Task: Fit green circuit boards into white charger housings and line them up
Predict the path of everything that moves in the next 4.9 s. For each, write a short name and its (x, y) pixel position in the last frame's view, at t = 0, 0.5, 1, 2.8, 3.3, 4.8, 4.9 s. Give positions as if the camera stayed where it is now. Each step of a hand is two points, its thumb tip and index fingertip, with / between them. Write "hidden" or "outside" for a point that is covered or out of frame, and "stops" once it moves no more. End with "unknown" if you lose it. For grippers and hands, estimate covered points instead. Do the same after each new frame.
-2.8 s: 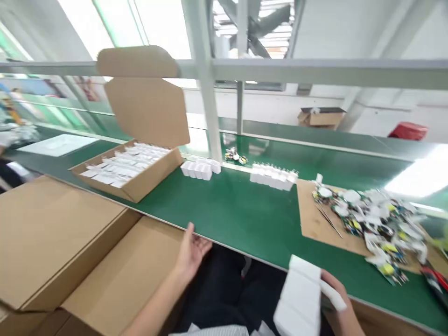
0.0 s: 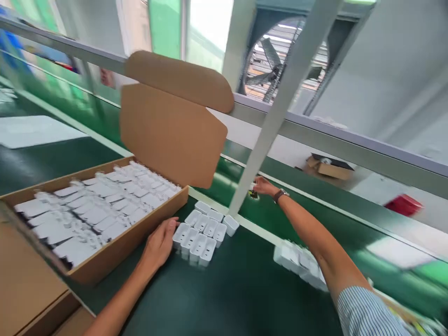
row of white charger housings: (194, 243) (194, 243) (194, 243) (200, 244) (204, 253) (201, 250) (200, 248)
white charger housing: (230, 225) (230, 225) (230, 225) (230, 225) (230, 225) (223, 238) (222, 235)
green circuit board with plug: (253, 191) (418, 294) (403, 329) hidden hidden hidden hidden
right hand: (242, 185)/(243, 183) (426, 314)/(412, 298) outside (257, 253)/(253, 239) (217, 286)/(220, 248) (221, 274)/(221, 246) (222, 271)/(221, 243)

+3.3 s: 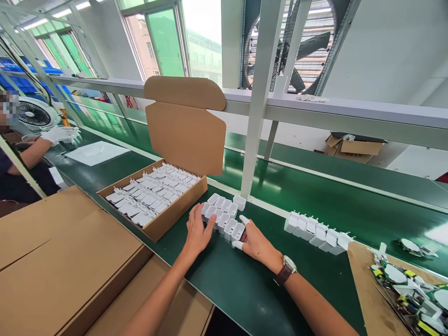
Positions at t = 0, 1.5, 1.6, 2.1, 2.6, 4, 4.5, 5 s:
row of white charger housings: (221, 220) (220, 221) (219, 219) (220, 217) (219, 216) (224, 204) stops
white charger housing: (239, 202) (237, 213) (236, 211) (235, 210) (241, 216) (242, 208) stops
green circuit board with plug: (417, 248) (417, 248) (417, 248) (417, 248) (417, 248) (417, 248) (417, 248) (311, 186)
green circuit board with plug: hidden hidden hidden (406, 250) (406, 250) (382, 222) (344, 203) (315, 189)
left hand: (213, 216)/(207, 204) (202, 194)/(207, 194) (202, 194)/(206, 192) (204, 193)/(208, 191) (205, 195)/(208, 192) (290, 251)/(295, 254) (284, 246)/(286, 252) (285, 242)/(286, 248)
right hand: (234, 244)/(235, 219) (238, 238)/(237, 219) (238, 235)/(236, 216) (240, 238)/(238, 213) (240, 224)/(246, 205) (373, 213)/(372, 208) (341, 205)/(334, 198) (316, 198)/(308, 186)

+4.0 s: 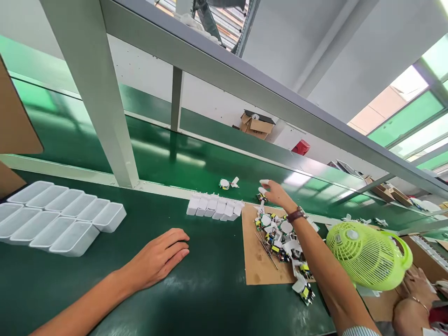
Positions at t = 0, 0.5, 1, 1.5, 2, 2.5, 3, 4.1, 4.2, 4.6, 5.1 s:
white charger housing: (110, 217) (110, 217) (110, 217) (110, 217) (110, 217) (110, 217) (110, 217) (111, 220) (124, 215) (179, 246) (178, 252)
green circuit board with plug: hidden hidden hidden hidden hidden hidden hidden (206, 276) (206, 275) (199, 275) (202, 249)
green circuit board with plug: (228, 184) (228, 184) (221, 176) (310, 228) (312, 256) hidden hidden hidden hidden hidden hidden
green circuit board with plug: (262, 194) (243, 182) (220, 172) (313, 234) (316, 263) hidden hidden hidden hidden hidden hidden
left hand: (183, 253)/(190, 252) (177, 249)/(179, 255) (176, 245)/(179, 251) (181, 250)/(184, 249) (182, 246)/(185, 241) (182, 244)/(184, 241) (183, 244)/(185, 242) (109, 236)/(104, 234) (127, 229)/(118, 235) (182, 262)/(179, 257) (177, 273)/(184, 230)
right hand: (258, 188)/(258, 184) (239, 184)/(235, 179) (220, 181)/(214, 169) (311, 246)/(304, 229) (315, 271)/(307, 255) (303, 260)/(297, 246) unknown

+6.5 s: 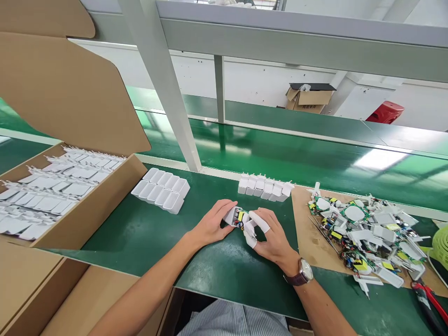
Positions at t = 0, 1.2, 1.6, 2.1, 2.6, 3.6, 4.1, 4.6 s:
white charger housing: (231, 216) (232, 218) (232, 218) (239, 221) (238, 220) (233, 214) (233, 214) (239, 219)
green circuit board with plug: (241, 218) (240, 219) (240, 219) (241, 213) (241, 214) (239, 215) (240, 215) (245, 207)
left hand: (234, 224)/(239, 203) (235, 224)/(241, 206) (235, 224)/(241, 206) (236, 224)/(240, 202) (234, 230)/(237, 198) (230, 224)/(232, 205) (231, 224)/(233, 207) (240, 237)/(229, 199)
right hand: (252, 230)/(249, 213) (252, 229)/(248, 212) (251, 230)/(247, 212) (255, 224)/(255, 223) (246, 228)/(237, 218) (244, 225)/(237, 214) (244, 227)/(237, 214) (243, 221)/(237, 212)

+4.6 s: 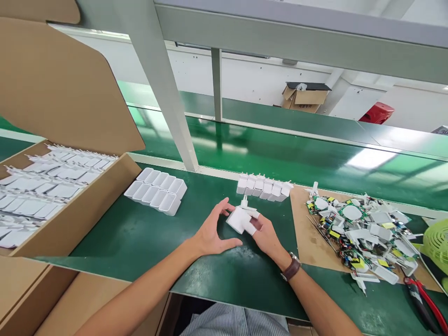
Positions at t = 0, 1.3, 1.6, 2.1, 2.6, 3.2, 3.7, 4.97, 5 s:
white charger housing: (239, 220) (240, 221) (240, 220) (227, 187) (233, 180) stops
white charger housing: (170, 204) (170, 204) (170, 204) (170, 204) (170, 204) (166, 206) (218, 203) (225, 207) (226, 207)
left hand: (240, 239)/(229, 200) (241, 229)/(242, 224) (241, 229)/(244, 225) (230, 194)/(228, 188) (236, 185)/(234, 178) (170, 201)/(165, 194) (224, 212)/(221, 213) (231, 217)/(229, 217) (232, 217)/(229, 217)
right hand: (243, 222)/(236, 212) (236, 234)/(244, 202) (236, 234)/(244, 202) (238, 229)/(242, 203) (282, 200)/(292, 182) (328, 214)/(337, 199) (362, 242)/(367, 222) (351, 266)/(365, 246) (344, 264)/(356, 242)

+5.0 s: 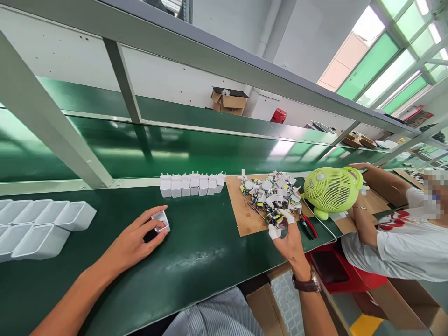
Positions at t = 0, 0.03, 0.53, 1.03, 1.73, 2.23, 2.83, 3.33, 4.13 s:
white charger housing: (160, 222) (162, 223) (165, 229) (163, 229) (176, 238) (161, 227) (162, 228) (163, 228) (169, 228)
green circuit board with plug: (276, 222) (271, 221) (194, 230) (178, 216) (192, 204) (175, 223) (175, 224) (175, 223) (172, 219)
left hand: (166, 230)/(164, 231) (167, 230)/(165, 231) (166, 240)/(167, 212) (165, 245)/(163, 208) (181, 257)/(182, 227) (171, 233)/(169, 212) (171, 233)/(172, 212) (172, 235)/(172, 212) (166, 225)/(167, 205)
right hand: (271, 227)/(276, 209) (267, 228)/(270, 209) (204, 236)/(195, 221) (192, 220)/(184, 204) (200, 213)/(200, 194) (187, 234)/(179, 214) (187, 233)/(177, 213) (186, 233)/(178, 212) (182, 236)/(172, 228)

